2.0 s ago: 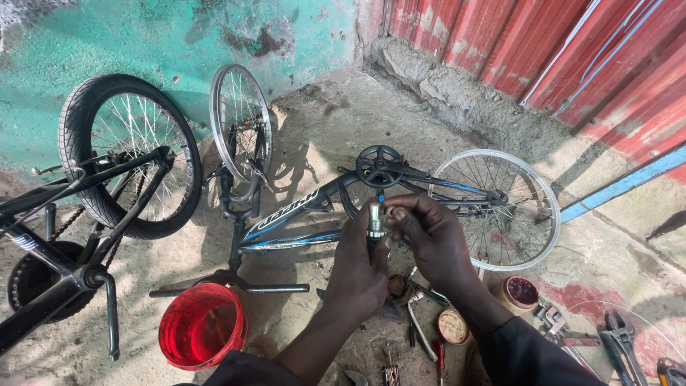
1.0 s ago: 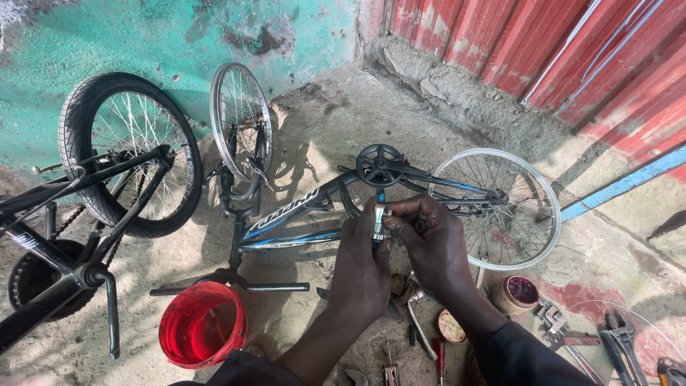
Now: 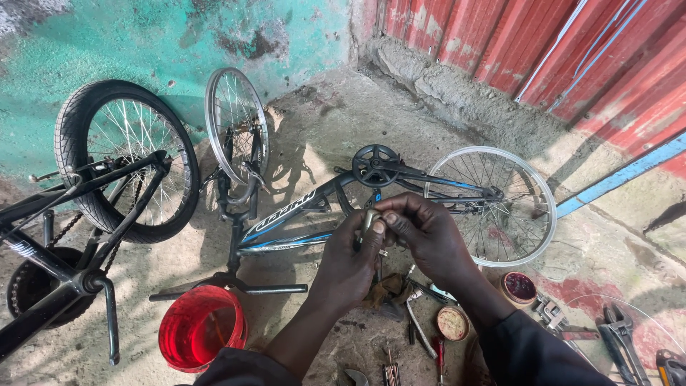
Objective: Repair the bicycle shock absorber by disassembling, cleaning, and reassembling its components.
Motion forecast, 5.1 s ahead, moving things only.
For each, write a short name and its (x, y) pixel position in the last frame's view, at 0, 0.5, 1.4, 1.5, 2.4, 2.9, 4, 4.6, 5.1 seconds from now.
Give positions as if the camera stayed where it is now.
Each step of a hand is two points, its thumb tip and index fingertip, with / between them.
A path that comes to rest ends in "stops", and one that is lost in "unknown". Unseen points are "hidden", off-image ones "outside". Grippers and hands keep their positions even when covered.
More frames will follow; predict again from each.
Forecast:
coil spring shock absorber: (370, 238) (376, 244) (366, 258) (367, 258) (370, 257) (373, 261) (370, 262) (373, 259) (377, 257)
left hand: (378, 219)/(390, 222) (367, 219)/(384, 237) (364, 214)/(363, 218) (362, 217)/(367, 222) (359, 216)/(370, 211) (387, 227)/(386, 229) (370, 214)/(381, 218) (375, 217)/(383, 220) (380, 223)/(381, 219)
right hand: (387, 214)/(376, 208) (379, 216)/(371, 219) (410, 206)/(404, 203) (412, 192)/(407, 201) (388, 212)/(385, 203) (394, 218)/(375, 206) (384, 221)/(382, 206) (387, 223)/(383, 211) (390, 217)/(392, 211)

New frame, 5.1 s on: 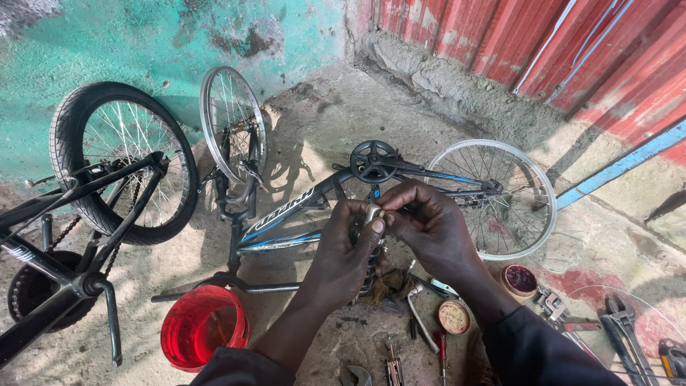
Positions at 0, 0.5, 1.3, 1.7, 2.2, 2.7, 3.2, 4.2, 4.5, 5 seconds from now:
coil spring shock absorber: (372, 255) (371, 249) (371, 243) (370, 242) (376, 253) (375, 264) (379, 246) (381, 240) (385, 238) (387, 241)
left hand: (374, 221)/(375, 217) (376, 222)/(375, 216) (375, 225)/(376, 221) (375, 221)/(380, 219) (366, 217)/(384, 223) (370, 227)/(385, 222) (391, 232)/(388, 214) (397, 238)/(390, 219) (397, 240)/(385, 209) (402, 244)/(388, 209)
right hand: (385, 215)/(386, 209) (382, 217)/(385, 211) (387, 213)/(383, 208) (382, 216)/(382, 212) (377, 224)/(372, 207) (389, 226)/(373, 208) (398, 211)/(371, 204) (406, 209)/(367, 203) (403, 211)/(373, 207) (403, 215)/(380, 213)

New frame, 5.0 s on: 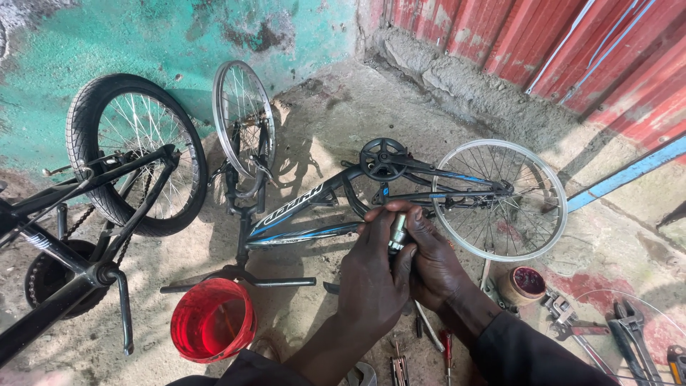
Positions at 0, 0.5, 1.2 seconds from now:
coil spring shock absorber: (396, 239) (387, 237) (356, 232)
left hand: (411, 242)/(398, 207) (405, 232)/(400, 215) (336, 192)/(361, 189)
right hand: (413, 212)/(389, 211) (414, 205)/(371, 195) (361, 253)/(346, 254)

